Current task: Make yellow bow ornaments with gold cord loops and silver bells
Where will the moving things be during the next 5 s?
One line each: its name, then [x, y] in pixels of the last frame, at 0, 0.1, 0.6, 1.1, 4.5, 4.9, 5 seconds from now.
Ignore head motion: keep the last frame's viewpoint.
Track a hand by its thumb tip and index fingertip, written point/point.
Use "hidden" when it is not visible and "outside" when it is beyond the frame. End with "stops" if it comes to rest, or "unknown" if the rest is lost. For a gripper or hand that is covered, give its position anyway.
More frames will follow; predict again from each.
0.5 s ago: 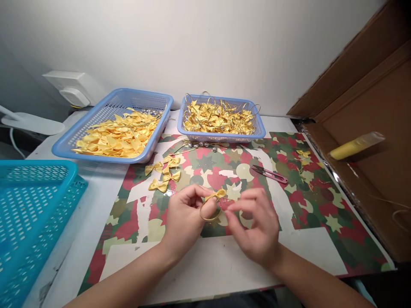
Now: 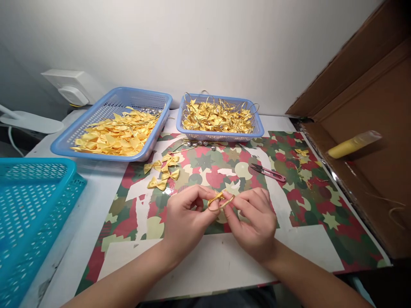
yellow bow with gold cord and silver bell: [220, 198] [219, 199] [214, 186] [216, 187] [216, 190] [219, 194] [217, 198]
left hand: [217, 200]/[214, 207] [218, 201]/[216, 208] [211, 190]/[208, 193] [214, 189]/[208, 192] [213, 191]/[210, 190] [218, 186]/[216, 194] [218, 184]/[217, 193]
right hand: [228, 199]/[226, 204] [228, 198]/[226, 207] [331, 194]/[342, 195] [344, 212]/[363, 216] unknown

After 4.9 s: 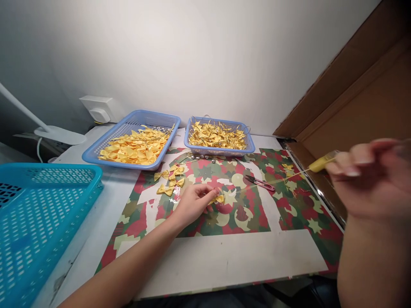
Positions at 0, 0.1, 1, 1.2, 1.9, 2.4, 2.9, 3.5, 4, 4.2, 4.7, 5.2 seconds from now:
yellow bow with gold cord and silver bell: [219, 198] [218, 199] [222, 200] [221, 198] [206, 199] [201, 200] [207, 200] [207, 197] [207, 194] [207, 180] [218, 184] [219, 181]
left hand: [219, 191]/[216, 199] [218, 189]/[217, 198] [214, 184]/[212, 194] [216, 187]/[206, 196] [210, 186]/[197, 198] [213, 190]/[202, 199] [207, 185]/[204, 184] [224, 199]/[218, 213] [202, 183]/[189, 195] [187, 172]/[176, 185] [188, 171]/[189, 169] [236, 193]/[232, 202]

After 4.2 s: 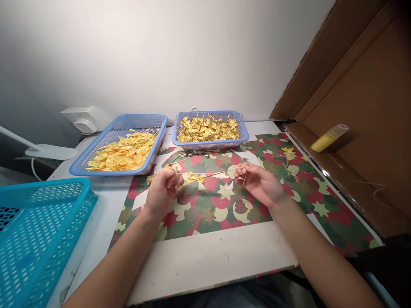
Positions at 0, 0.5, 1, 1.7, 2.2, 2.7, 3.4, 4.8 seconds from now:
yellow bow with gold cord and silver bell: [195, 178] [209, 180] [209, 176] stops
left hand: [175, 172]/[165, 187] [176, 171]/[178, 168] [228, 187]/[227, 196] [219, 191]/[206, 200] [221, 189]/[219, 196] [225, 192]/[226, 190] [218, 185]/[217, 187] [218, 179]/[209, 198]
right hand: [245, 166]/[246, 175] [235, 172]/[235, 181] [229, 176]/[232, 187] [226, 177]/[226, 187] [224, 178]/[224, 189] [224, 180]/[226, 192] [222, 183]/[223, 190] [219, 186]/[221, 194]

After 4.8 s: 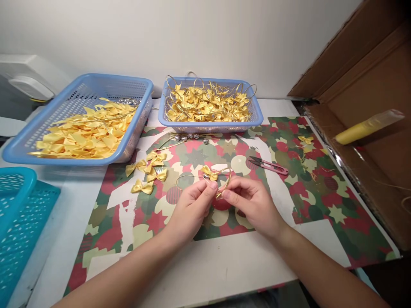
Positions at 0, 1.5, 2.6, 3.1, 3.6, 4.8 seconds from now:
yellow bow with gold cord and silver bell: [210, 174] [212, 178] [223, 182] stops
left hand: [219, 180]/[207, 201] [229, 204]/[218, 215] [219, 201]/[214, 212] [219, 204]/[215, 213] [220, 201]/[215, 213] [221, 201]/[224, 203]
right hand: [221, 191]/[222, 199] [220, 191]/[213, 186] [226, 198]/[220, 202] [225, 200]/[221, 203] stops

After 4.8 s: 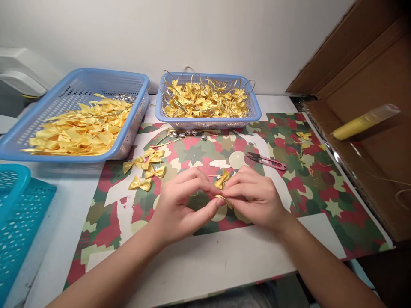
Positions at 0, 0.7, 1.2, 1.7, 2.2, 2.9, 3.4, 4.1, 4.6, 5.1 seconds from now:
yellow bow with gold cord and silver bell: [222, 180] [222, 179] [223, 180] [223, 180] [222, 180] [221, 181] [222, 182] [220, 181] [217, 189] [219, 186]
left hand: [219, 196]/[222, 198] [215, 193]/[216, 196] [210, 193]/[207, 198] [212, 193]/[216, 196] [213, 195]/[217, 199] [215, 195]/[219, 198] [192, 172]/[191, 178] [211, 214]/[205, 223] [207, 187]/[217, 178] [207, 184]/[204, 194]
right hand: [222, 195]/[219, 201] [220, 194]/[218, 198] [224, 193]/[221, 197] [225, 192]/[222, 198] [225, 193]/[220, 199] [226, 192]/[223, 194] [248, 174]/[247, 182] [225, 180]/[218, 176] [227, 181]/[221, 187] [227, 181]/[224, 188]

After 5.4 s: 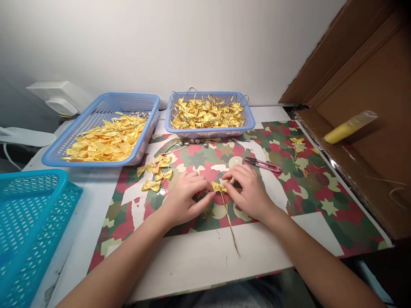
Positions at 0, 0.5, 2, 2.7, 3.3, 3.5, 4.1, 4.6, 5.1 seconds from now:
yellow bow with gold cord and silver bell: [219, 187] [221, 195] [214, 187] [210, 182] [214, 184] [212, 182] [212, 184] [212, 186] [215, 189]
left hand: [213, 192]/[210, 199] [213, 198]/[210, 204] [211, 184]/[208, 197] [204, 177]/[203, 189] [204, 178]/[203, 189] [203, 177]/[202, 188] [204, 180]/[204, 190] [204, 180]/[204, 190] [208, 183]/[207, 193]
right hand: [227, 183]/[225, 186] [225, 199]/[234, 198] [220, 190]/[224, 196] [229, 182]/[235, 184] [223, 192]/[225, 198] [225, 191]/[230, 195] [231, 184]/[227, 187] [220, 197]/[224, 200] [222, 189]/[221, 196]

